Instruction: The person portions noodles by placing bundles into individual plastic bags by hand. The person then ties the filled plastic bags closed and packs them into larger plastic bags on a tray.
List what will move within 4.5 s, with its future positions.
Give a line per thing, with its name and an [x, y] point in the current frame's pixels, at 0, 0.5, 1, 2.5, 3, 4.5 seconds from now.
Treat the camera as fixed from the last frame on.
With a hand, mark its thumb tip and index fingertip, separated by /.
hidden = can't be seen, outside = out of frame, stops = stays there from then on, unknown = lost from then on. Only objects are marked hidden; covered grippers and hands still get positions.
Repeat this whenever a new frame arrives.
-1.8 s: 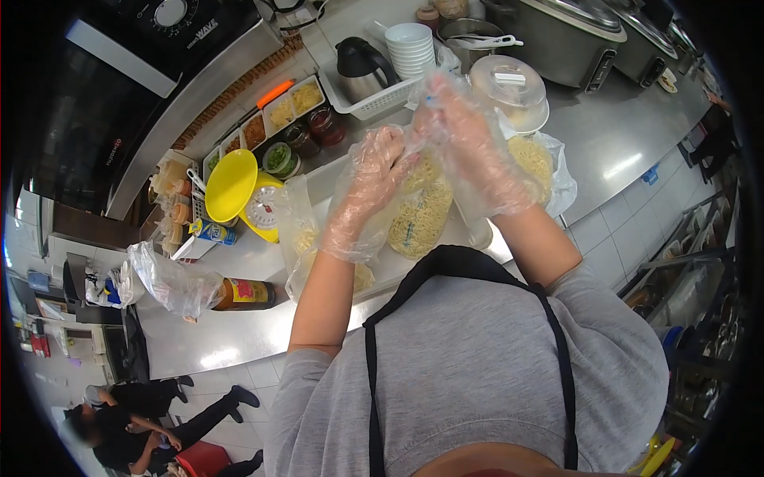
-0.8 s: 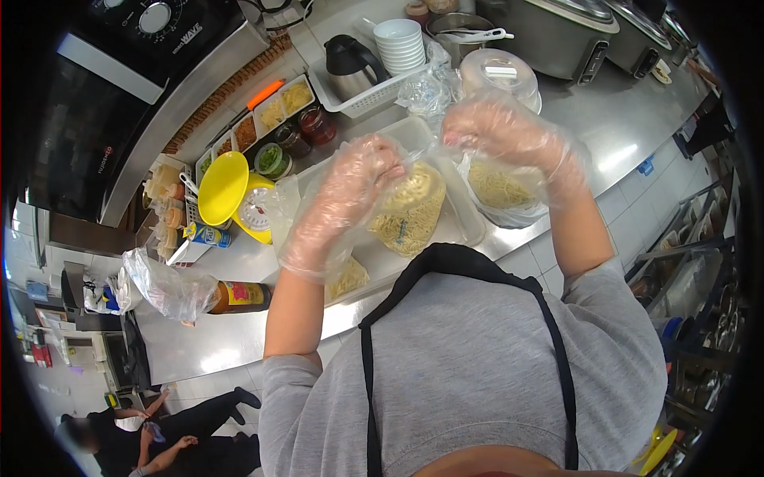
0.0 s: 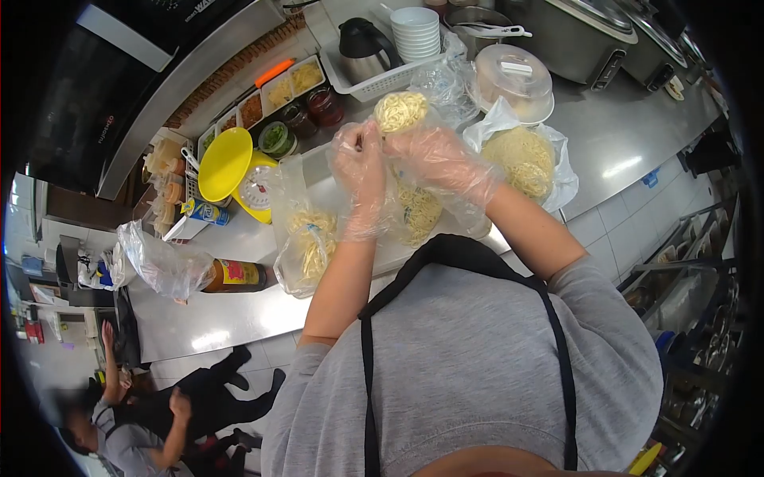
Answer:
small clear bag of noodles: [401, 113] [413, 167] [410, 170] [401, 177] [404, 179] [404, 136]
left hand: [374, 125]/[374, 134] [396, 151]/[393, 147] [395, 150]/[390, 146] [390, 148]/[384, 138] [393, 147]/[385, 138] [337, 169]/[297, 130]
right hand: [400, 156]/[397, 149] [412, 131]/[401, 128] [409, 140]/[399, 137] [401, 146]/[396, 140] [397, 151]/[397, 142] [421, 136]/[415, 117]

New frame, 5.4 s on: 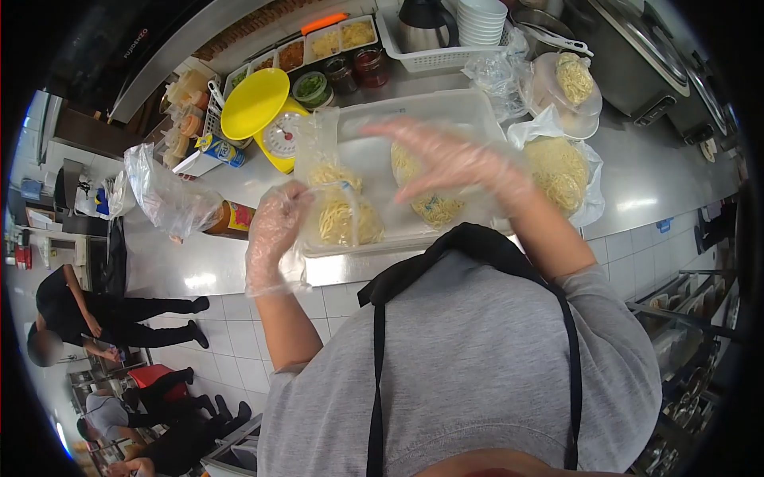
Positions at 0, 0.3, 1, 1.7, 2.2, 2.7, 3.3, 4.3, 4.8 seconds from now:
small clear bag of noodles: [346, 219] [344, 183] [444, 128] [453, 182] [456, 138] [469, 143] [470, 147] [466, 147] [452, 154]
left hand: [310, 208]/[299, 195] [298, 143]/[300, 141] [412, 91]/[405, 86] [456, 160]/[456, 133] [453, 92]/[449, 52] [447, 92]/[436, 78] [430, 84]/[427, 69] [429, 80]/[444, 67] [419, 109]/[439, 89]
right hand: [398, 202]/[367, 127] [357, 226]/[331, 135] [446, 139]/[445, 92] [474, 77]/[462, 66] [472, 86]/[471, 74] [496, 72]/[492, 56] [462, 95]/[468, 83] [480, 132]/[469, 132] [434, 133]/[437, 116]

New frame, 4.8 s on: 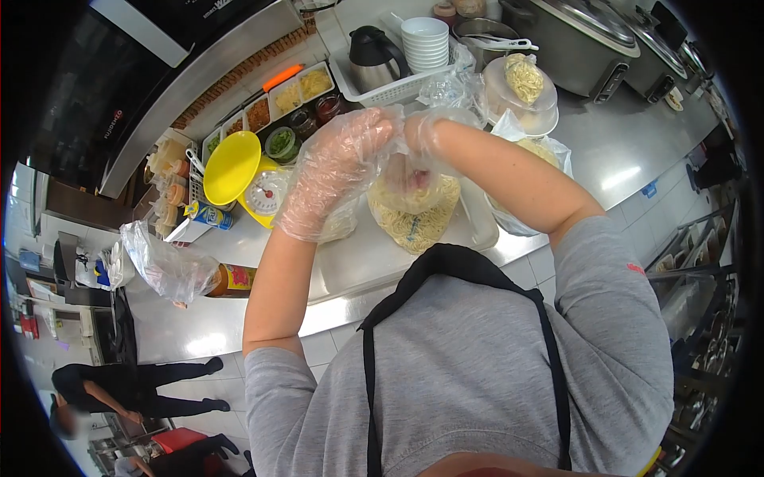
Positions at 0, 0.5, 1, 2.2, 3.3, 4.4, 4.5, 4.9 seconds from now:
small clear bag of noodles: [415, 186] [411, 187] [421, 170] [419, 216] [394, 161] [427, 198] [423, 189] [417, 172]
left hand: [375, 152]/[389, 130] [360, 149]/[367, 134] [385, 133]/[379, 124] [418, 171]/[430, 170] [355, 116]/[357, 106] [420, 144]/[430, 135] [418, 133]/[424, 131] [408, 134]/[401, 105]
right hand: [398, 168]/[398, 152] [401, 176]/[402, 166] [440, 174]/[427, 70] [424, 170]/[429, 161] [445, 108]/[432, 74] [367, 95]/[357, 85] [373, 83]/[366, 79] [361, 104]/[353, 103]

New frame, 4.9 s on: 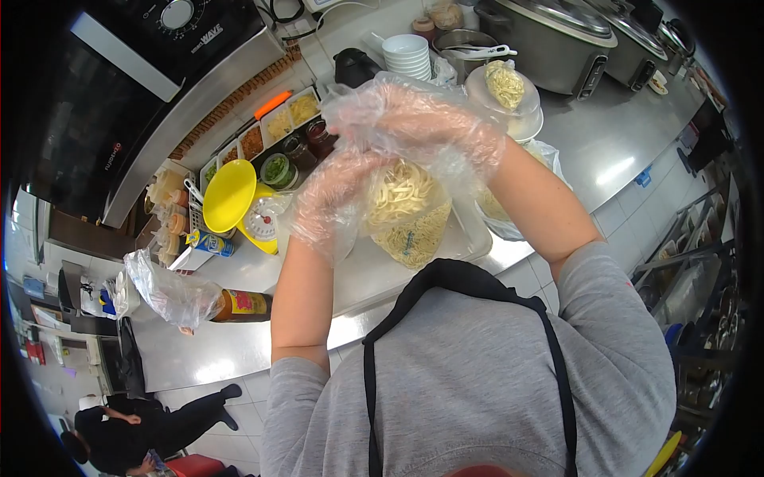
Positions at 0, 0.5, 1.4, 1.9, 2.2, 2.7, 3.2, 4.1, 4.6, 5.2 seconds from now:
small clear bag of noodles: [402, 188] [402, 191] [394, 166] [384, 172] [419, 177] [402, 192] [405, 174] [409, 194] [398, 182] [407, 176]
left hand: [390, 152]/[383, 124] [395, 150]/[396, 146] [374, 121]/[372, 96] [370, 133]/[360, 107] [414, 151]/[410, 119] [411, 174]/[401, 147] [365, 153]/[367, 148] [402, 166]/[392, 147] [353, 158]/[345, 145] [384, 189]/[375, 166]
right hand: [342, 128]/[336, 127] [410, 83]/[374, 99] [447, 75]/[411, 51] [357, 187]/[375, 24] [370, 143]/[360, 147] [374, 162]/[360, 132] [404, 164]/[417, 152] [386, 145]/[374, 138] [413, 147]/[419, 123] [395, 163]/[402, 140]

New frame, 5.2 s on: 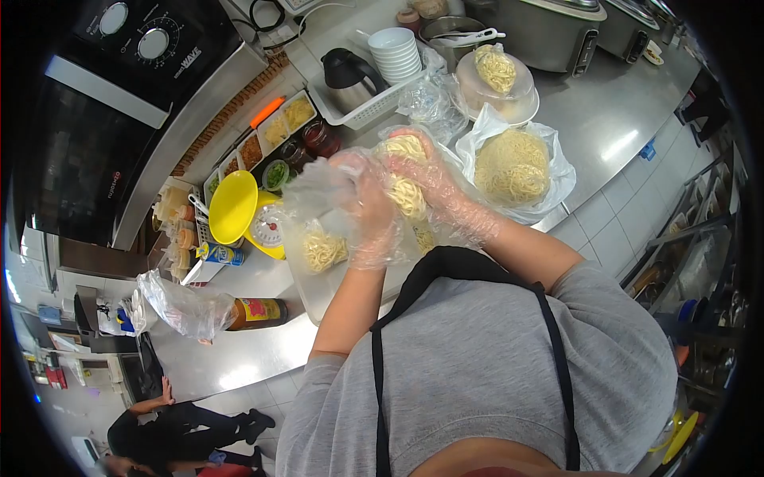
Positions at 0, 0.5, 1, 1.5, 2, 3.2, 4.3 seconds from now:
small clear bag of noodles: [403, 173] [402, 195] [410, 194] [408, 198] [396, 186] [394, 190] [402, 191]
left hand: [383, 186]/[372, 165] [390, 161]/[385, 148] [395, 176]/[398, 152] [404, 170]/[399, 158] [379, 148]/[372, 150] [372, 148]/[369, 150] [390, 163]/[383, 154]
right hand: [388, 162]/[393, 138] [361, 159]/[357, 152] [388, 132]/[381, 126] [387, 98]/[383, 114] [387, 150]/[388, 144] [381, 174]/[372, 154] [353, 129]/[356, 128]

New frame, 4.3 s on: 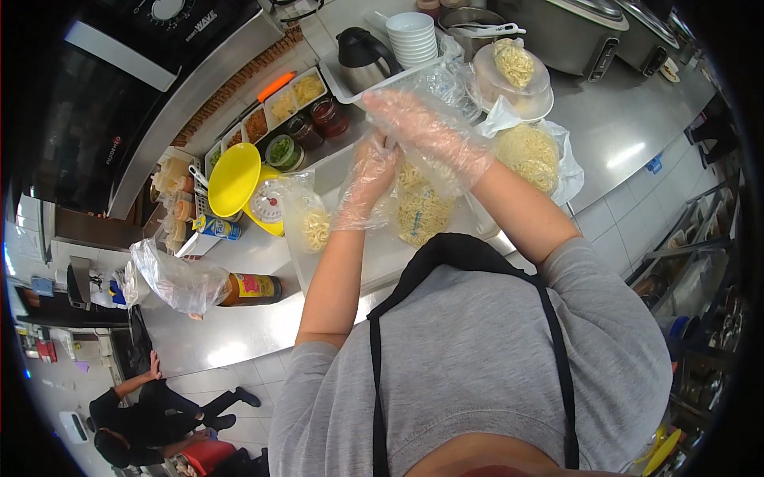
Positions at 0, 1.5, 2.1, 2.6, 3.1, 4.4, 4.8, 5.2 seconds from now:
small clear bag of noodles: [412, 173] [400, 159] [410, 160] [399, 149] [399, 158] [412, 176] [433, 178] [375, 122]
left hand: [401, 144]/[394, 135] [352, 131]/[369, 135] [381, 133]/[379, 135] [365, 121]/[365, 111] [355, 132]/[364, 132] [388, 156]/[389, 148] [393, 147]/[404, 146] [352, 136]/[361, 139]
right hand: [368, 105]/[371, 105] [391, 186]/[382, 130] [398, 142]/[393, 99] [389, 128]/[378, 102] [391, 179]/[383, 140] [420, 154]/[424, 143] [419, 125]/[415, 126] [369, 152]/[366, 163]

